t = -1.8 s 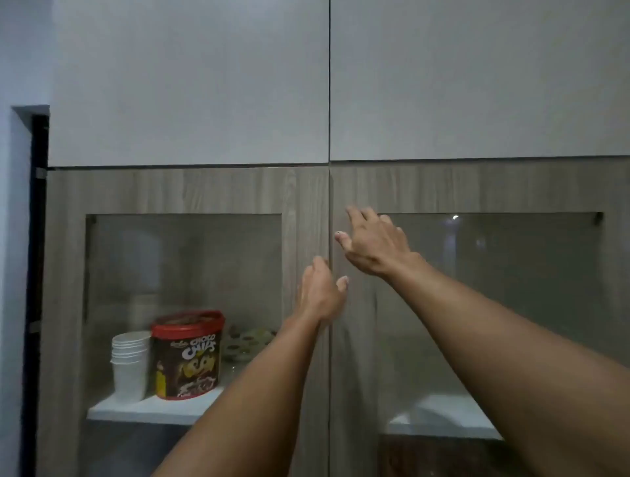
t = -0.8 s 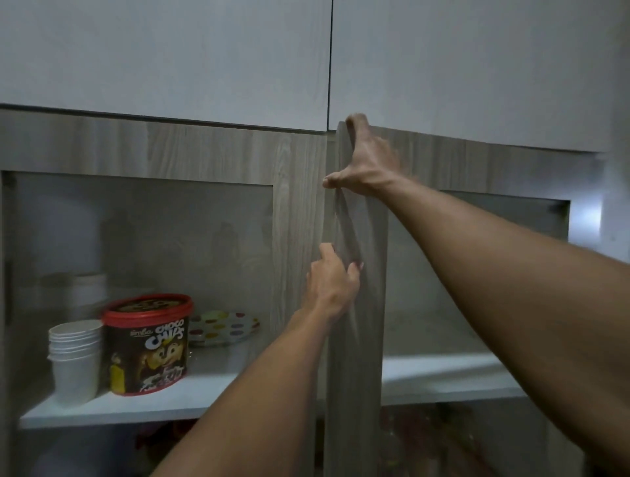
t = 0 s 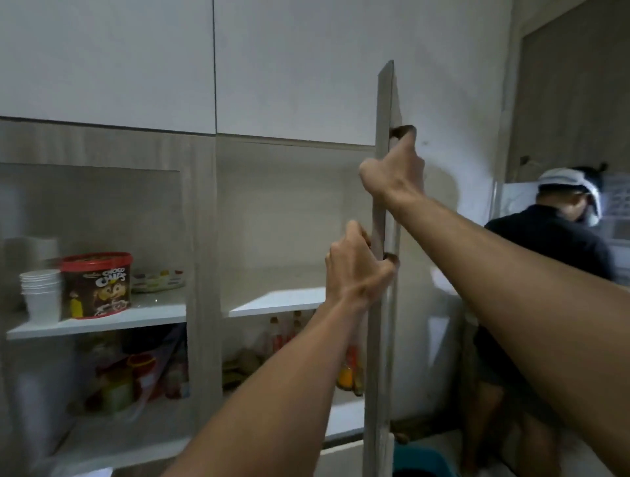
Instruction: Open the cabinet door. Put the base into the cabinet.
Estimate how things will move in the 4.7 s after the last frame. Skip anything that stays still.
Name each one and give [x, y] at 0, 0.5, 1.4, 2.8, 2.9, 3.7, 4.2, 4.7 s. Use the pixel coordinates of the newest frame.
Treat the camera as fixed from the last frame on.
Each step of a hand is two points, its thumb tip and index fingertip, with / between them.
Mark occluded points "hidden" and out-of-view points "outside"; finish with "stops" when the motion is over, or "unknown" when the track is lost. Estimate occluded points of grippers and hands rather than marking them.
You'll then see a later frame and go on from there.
wooden cabinet door with glass pane: [384, 290] [460, 312] [499, 307] hidden hidden hidden hidden hidden
round black kettle base: hidden hidden hidden outside outside outside outside [38, 426]
round black kettle base: hidden hidden hidden outside outside outside outside [127, 359]
left hand: [389, 252]/[369, 245] [588, 282]/[549, 249] outside outside outside outside outside [81, 434]/outside
right hand: [372, 166]/[394, 138] [547, 178]/[567, 186] outside [14, 413]/[10, 383] [13, 444]/[7, 414] outside outside [104, 409]/[114, 351]

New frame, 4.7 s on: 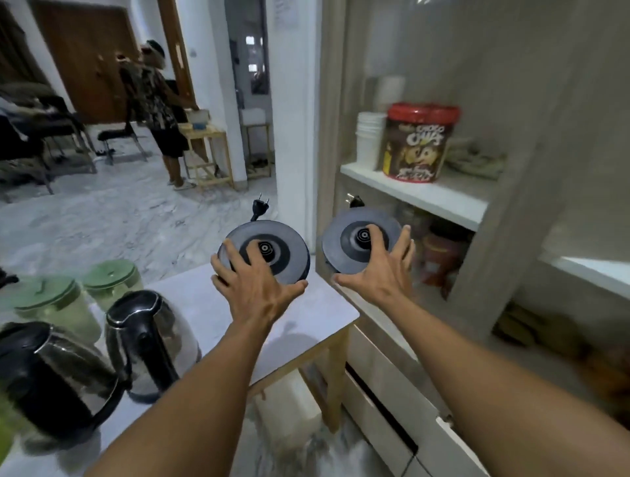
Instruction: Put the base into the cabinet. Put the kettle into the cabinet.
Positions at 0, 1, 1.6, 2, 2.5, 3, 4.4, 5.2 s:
round black kettle base: [266, 253] outside outside outside outside stops
round black kettle base: [361, 240] outside outside outside outside stops
steel electric kettle with black handle: [51, 384] [51, 384] [51, 384] [51, 384] [51, 384] [51, 384] [48, 376] [191, 261]
steel electric kettle with black handle: [150, 344] [150, 344] [150, 344] [150, 344] [150, 344] [150, 344] [151, 346] [404, 297]
left hand: [306, 281]/[255, 245] outside outside outside outside [83, 415]/[27, 353] [43, 367]/[57, 383] [159, 155]/[195, 241]
right hand: [334, 273]/[370, 223] outside outside outside outside [177, 376]/[232, 284] [125, 341]/[141, 348] [422, 266]/[419, 290]

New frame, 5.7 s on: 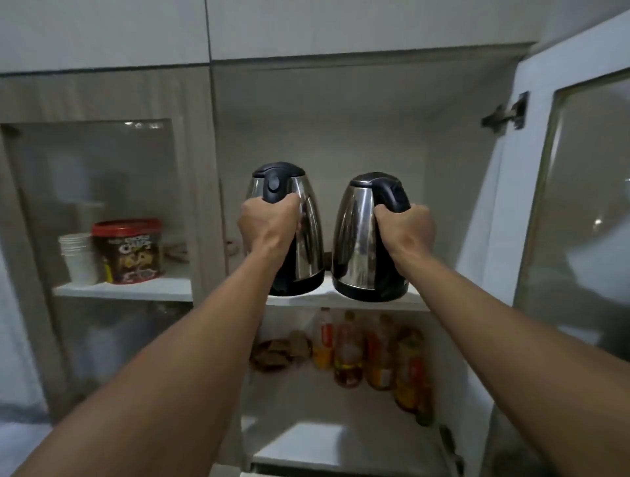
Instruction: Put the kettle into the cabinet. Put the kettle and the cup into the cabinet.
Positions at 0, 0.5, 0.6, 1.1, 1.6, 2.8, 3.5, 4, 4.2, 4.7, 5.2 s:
steel electric kettle with black handle: [283, 230] [335, 214] [334, 216] [334, 226] [336, 228] [344, 223] stops
steel electric kettle with black handle: [371, 237] [401, 219] [397, 220] [386, 231] [387, 232] [391, 225] stops
left hand: [294, 199]/[298, 210] [345, 197]/[346, 203] [343, 198]/[342, 205] [339, 206]/[338, 214] [344, 220]/[344, 224] [354, 241]/[343, 238] [350, 254]/[332, 247] [325, 240]/[309, 219] [273, 246]/[251, 219] outside unknown
right hand: [379, 207]/[378, 217] [410, 200]/[409, 205] [403, 201]/[403, 206] [389, 212]/[392, 218] [389, 218]/[397, 217] [384, 246]/[400, 240] [384, 254]/[406, 249] [344, 244]/[355, 229] [291, 251]/[302, 230] outside unknown

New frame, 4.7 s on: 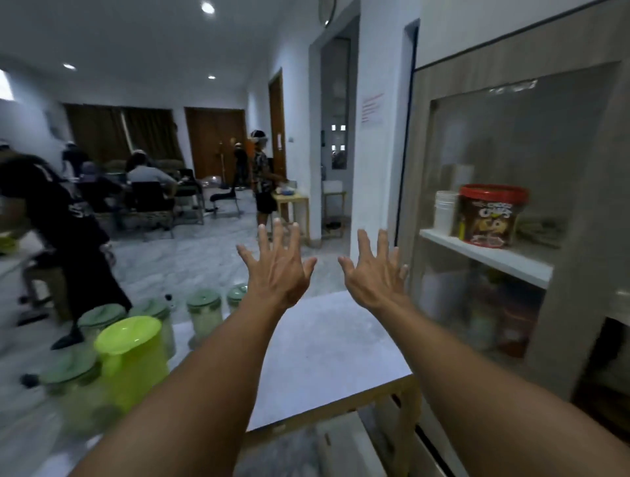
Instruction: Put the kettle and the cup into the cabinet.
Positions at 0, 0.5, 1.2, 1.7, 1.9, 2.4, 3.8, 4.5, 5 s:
lime-yellow plastic pitcher: [132, 361] [132, 361] [118, 352] [128, 357] [148, 330] [357, 282] outside outside outside
small translucent jug with green lid: [77, 390] [67, 377] [59, 366] [44, 372] [33, 335] [244, 242] outside outside outside
left hand: [315, 253]/[294, 220] [105, 337]/[73, 325] [83, 361]/[90, 386] [54, 356]/[73, 366] [50, 312]/[68, 325] [256, 203]/[279, 227] outside outside outside
right hand: [343, 254]/[363, 229] [157, 329]/[177, 335] [105, 348]/[93, 368] [131, 337]/[128, 341] [160, 294]/[150, 305] [397, 219]/[369, 246] outside outside outside

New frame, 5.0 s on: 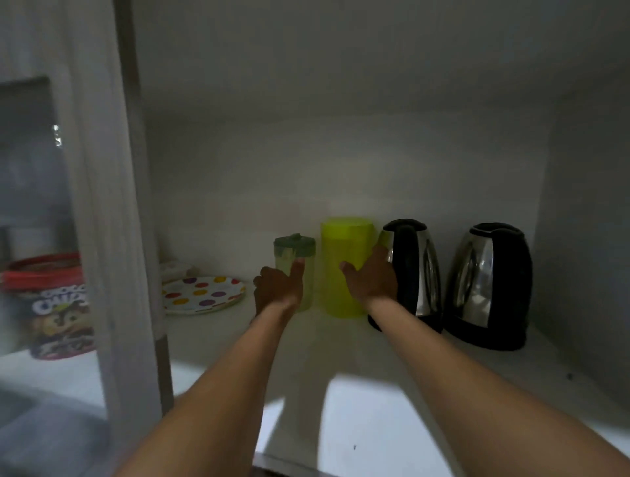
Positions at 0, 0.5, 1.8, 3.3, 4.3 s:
left hand: [299, 258]/[268, 276] [184, 310]/[150, 258] unknown
right hand: [340, 260]/[379, 248] [231, 307]/[266, 258] unknown

